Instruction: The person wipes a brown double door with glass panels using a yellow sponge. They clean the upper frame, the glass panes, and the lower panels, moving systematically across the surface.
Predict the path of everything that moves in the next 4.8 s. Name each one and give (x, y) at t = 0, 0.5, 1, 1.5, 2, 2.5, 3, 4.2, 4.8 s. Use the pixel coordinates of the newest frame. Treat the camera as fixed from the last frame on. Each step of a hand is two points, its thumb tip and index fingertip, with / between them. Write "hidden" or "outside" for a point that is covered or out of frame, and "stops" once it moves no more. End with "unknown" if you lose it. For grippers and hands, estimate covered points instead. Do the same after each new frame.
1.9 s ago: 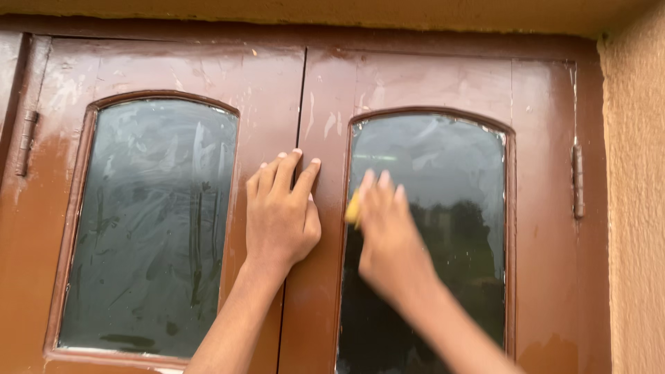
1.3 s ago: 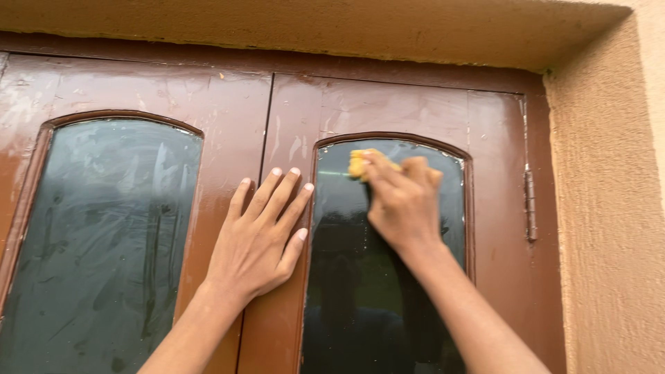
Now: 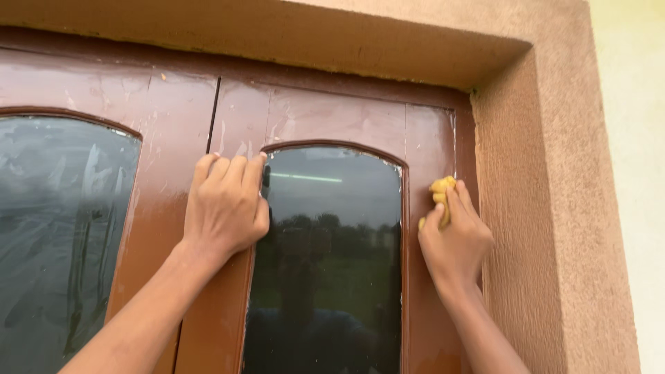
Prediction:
yellow sponge: (443, 195) (421, 138) (406, 100) (322, 85) (215, 111) (376, 113) (207, 198) (102, 306) (86, 301)
left hand: (255, 193)/(260, 156) (260, 163)/(246, 118) (231, 149)/(247, 119) (173, 118)/(156, 76) (139, 125)/(139, 83) (161, 141)/(156, 107) (157, 184)/(150, 141) (61, 258)/(79, 216) (19, 276)/(20, 239)
right hand: (440, 205)/(444, 183) (407, 148)/(421, 126) (393, 106)/(417, 94) (313, 93)/(330, 71) (223, 126)/(226, 92) (369, 128)/(390, 103) (218, 219)/(208, 181) (144, 322)/(109, 275) (112, 309)/(93, 274)

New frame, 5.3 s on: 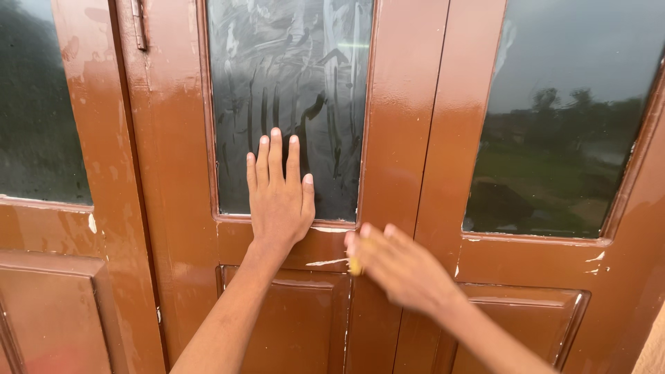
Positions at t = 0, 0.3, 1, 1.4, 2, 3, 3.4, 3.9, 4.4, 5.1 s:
yellow sponge: (355, 265) (392, 155) outside outside outside outside outside outside outside outside
left hand: (305, 175)/(291, 139) (315, 157)/(301, 131) outside outside outside outside outside outside outside outside
right hand: (382, 262)/(355, 237) (400, 172)/(394, 134) outside outside outside outside outside outside outside outside

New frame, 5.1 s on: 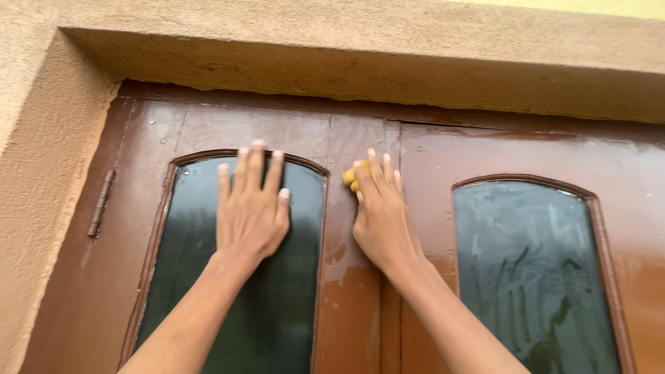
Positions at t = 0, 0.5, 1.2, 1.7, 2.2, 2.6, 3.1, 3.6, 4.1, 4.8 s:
yellow sponge: (354, 176) (339, 174) (334, 248) (339, 302) (338, 365) outside outside outside outside outside
left hand: (286, 189)/(275, 148) (273, 200)/(259, 163) (257, 249)/(247, 209) (235, 340)/(228, 293) outside/(207, 367) outside outside outside outside outside
right hand: (367, 198)/(360, 165) (354, 187)/(338, 157) (343, 270)/(334, 232) (351, 327)/(341, 287) outside/(338, 351) outside outside outside outside outside

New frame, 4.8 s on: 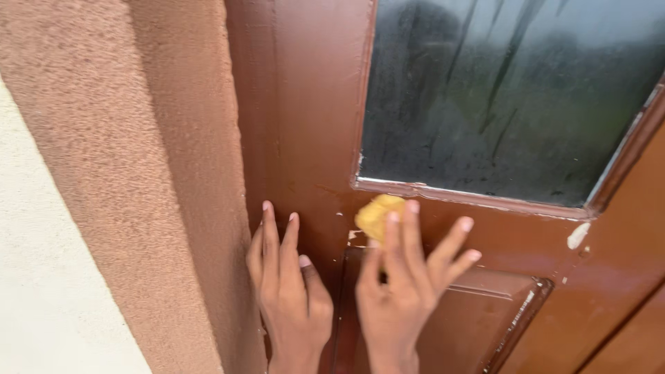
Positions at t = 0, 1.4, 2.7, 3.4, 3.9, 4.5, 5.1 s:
yellow sponge: (380, 217) (532, 295) (515, 297) (344, 303) (345, 349) outside (433, 368)
left hand: (299, 263)/(291, 219) (403, 278)/(371, 241) (375, 292)/(349, 251) (303, 284)/(301, 248) (316, 325)/(325, 312) (340, 338)/(348, 322) (369, 335)/(369, 314)
right hand: (380, 243)/(392, 212) (528, 320)/(546, 296) (503, 313)/(525, 292) (342, 312)/(346, 301) (334, 373)/(340, 355) outside outside/(443, 367)

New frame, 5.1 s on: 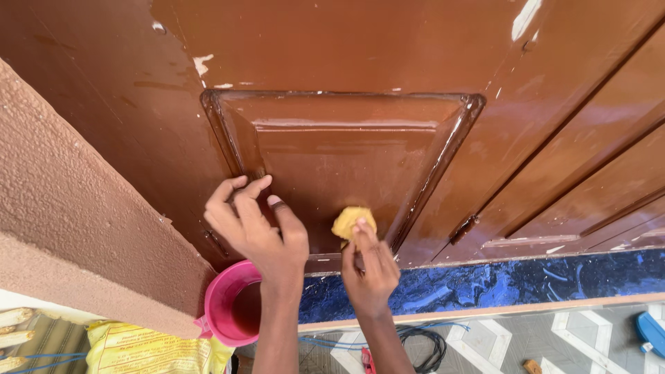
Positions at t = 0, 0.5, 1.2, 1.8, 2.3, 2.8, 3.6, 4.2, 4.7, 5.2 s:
yellow sponge: (353, 222) (341, 173) (291, 165) (273, 217) (331, 227) (301, 217) (374, 229) (401, 156) (328, 154) (480, 14)
left hand: (273, 204)/(267, 183) (224, 205)/(219, 173) (188, 186)/(188, 161) (209, 201)/(212, 178) (240, 216)/(243, 192) (221, 228)/(231, 207) (251, 215)/(258, 191) (275, 175)/(262, 122) (238, 145)/(231, 74) (208, 82)/outside
right hand: (358, 234)/(362, 220) (333, 200)/(342, 182) (302, 190)/(294, 170) (266, 235)/(257, 218) (339, 236)/(329, 226) (307, 233)/(301, 220) (378, 234)/(384, 225) (397, 176)/(411, 162) (337, 166)/(337, 144) (474, 56)/(515, 1)

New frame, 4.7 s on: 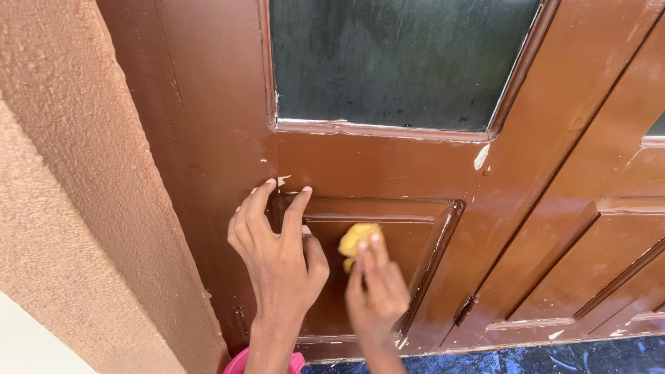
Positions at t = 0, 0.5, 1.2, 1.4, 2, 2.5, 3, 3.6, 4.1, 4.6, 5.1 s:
yellow sponge: (359, 242) (455, 163) (565, 104) (537, 96) outside outside outside outside outside outside outside
left hand: (300, 235)/(305, 191) (298, 198)/(298, 146) (421, 130)/(450, 80) (429, 96)/(455, 40) outside outside outside outside outside outside outside
right hand: (364, 252)/(367, 235) (454, 183)/(473, 160) (559, 130)/(588, 99) (549, 117)/(558, 81) outside outside unknown

